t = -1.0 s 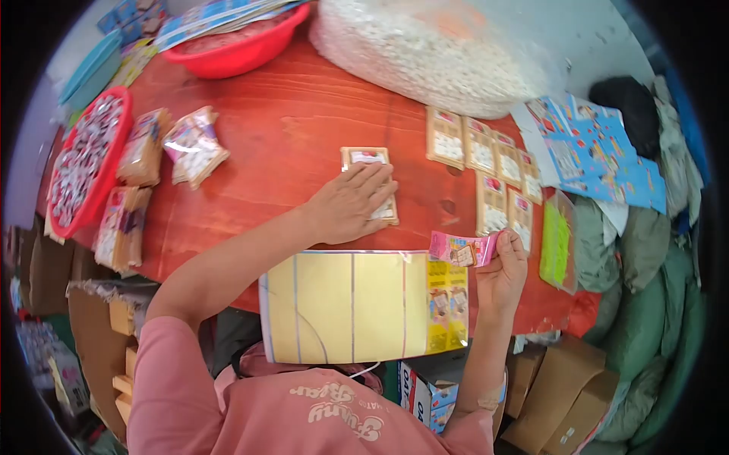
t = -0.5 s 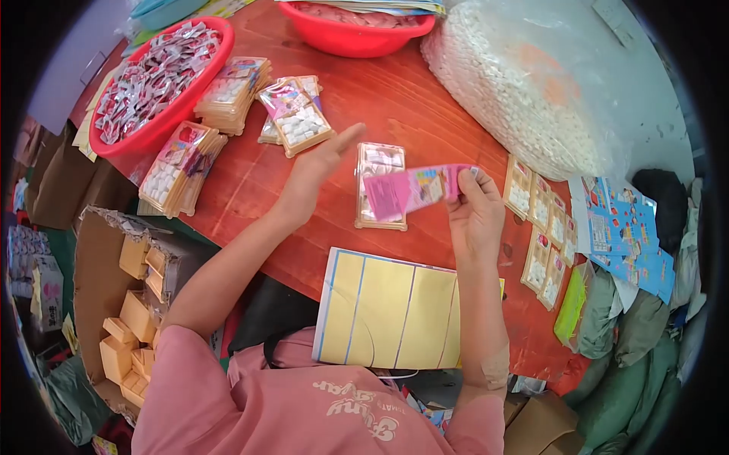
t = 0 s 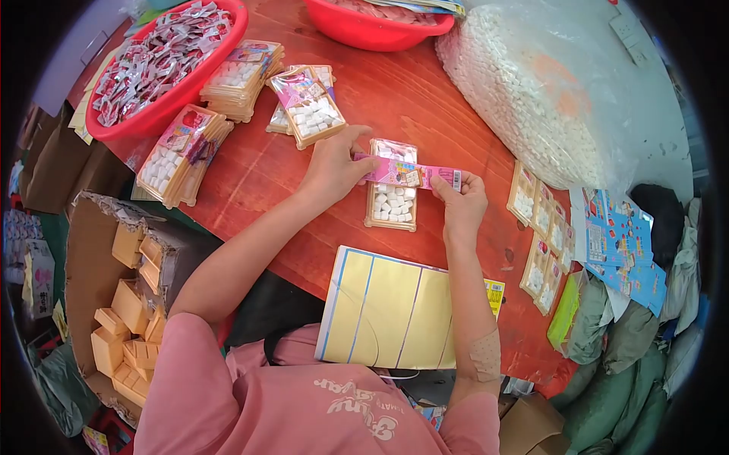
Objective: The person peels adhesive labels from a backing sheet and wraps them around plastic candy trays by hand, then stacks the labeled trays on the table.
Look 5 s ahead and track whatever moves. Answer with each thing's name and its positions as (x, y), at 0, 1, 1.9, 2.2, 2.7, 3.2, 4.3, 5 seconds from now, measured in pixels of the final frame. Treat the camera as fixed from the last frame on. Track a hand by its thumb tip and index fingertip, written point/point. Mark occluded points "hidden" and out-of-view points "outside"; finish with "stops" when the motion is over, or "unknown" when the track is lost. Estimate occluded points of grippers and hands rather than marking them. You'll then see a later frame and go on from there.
pink adhesive label: (408, 174) (264, 248) (266, 243) (261, 244) (243, 231) (236, 237) (320, 86) (310, 68)
plastic candy tray: (393, 185) (253, 262) (253, 259) (247, 259) (241, 252) (231, 260) (324, 99) (305, 79)
left hand: (376, 162)/(369, 135) (223, 265)/(217, 261) (232, 261)/(235, 252) (226, 265)/(226, 255) (221, 265)/(234, 250) (216, 254)/(239, 250) (278, 123)/(254, 94) (300, 118)/(312, 92)
right hand: (437, 176)/(450, 174) (279, 233)/(291, 216) (282, 232)/(294, 220) (283, 218)/(294, 217) (242, 237)/(251, 238) (240, 251)/(247, 244) (339, 116)/(337, 106) (515, 176)/(533, 175)

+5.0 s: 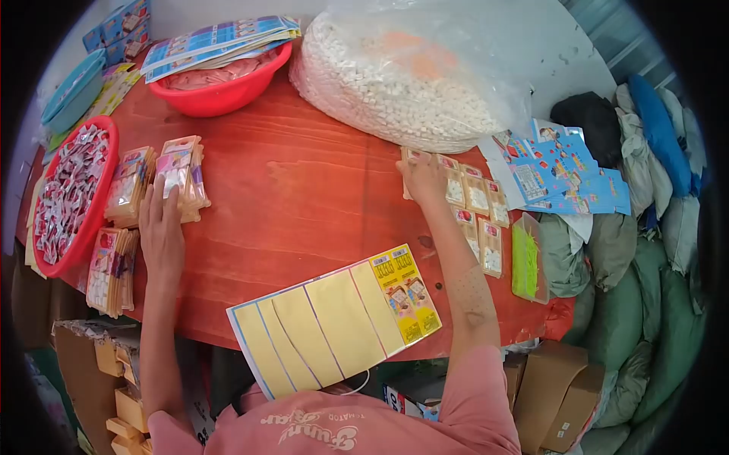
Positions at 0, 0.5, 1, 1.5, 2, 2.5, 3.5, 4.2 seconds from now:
plastic candy tray: (418, 173) (320, 198) (271, 223) stops
yellow label backing sheet: (334, 321) (337, 333) (317, 331) (320, 338) (323, 343) (321, 343) (311, 348) (311, 348)
yellow adhesive label: (396, 298) (396, 298) (396, 298) (392, 307) (388, 315) (384, 323) (305, 220) (282, 213)
left hand: (174, 211)/(173, 187) (329, 318)/(315, 286) (290, 295)/(286, 291) (341, 277)/(343, 276) (346, 285)/(351, 281) (359, 287)/(347, 290) (251, 219)/(266, 207) (244, 207)/(235, 193)
right hand: (401, 164)/(422, 153) (297, 209)/(327, 180) (378, 258)/(377, 248) (362, 285)/(365, 280) (363, 282)/(366, 282) (393, 286)/(388, 281) (361, 204)/(367, 202) (306, 208)/(324, 205)

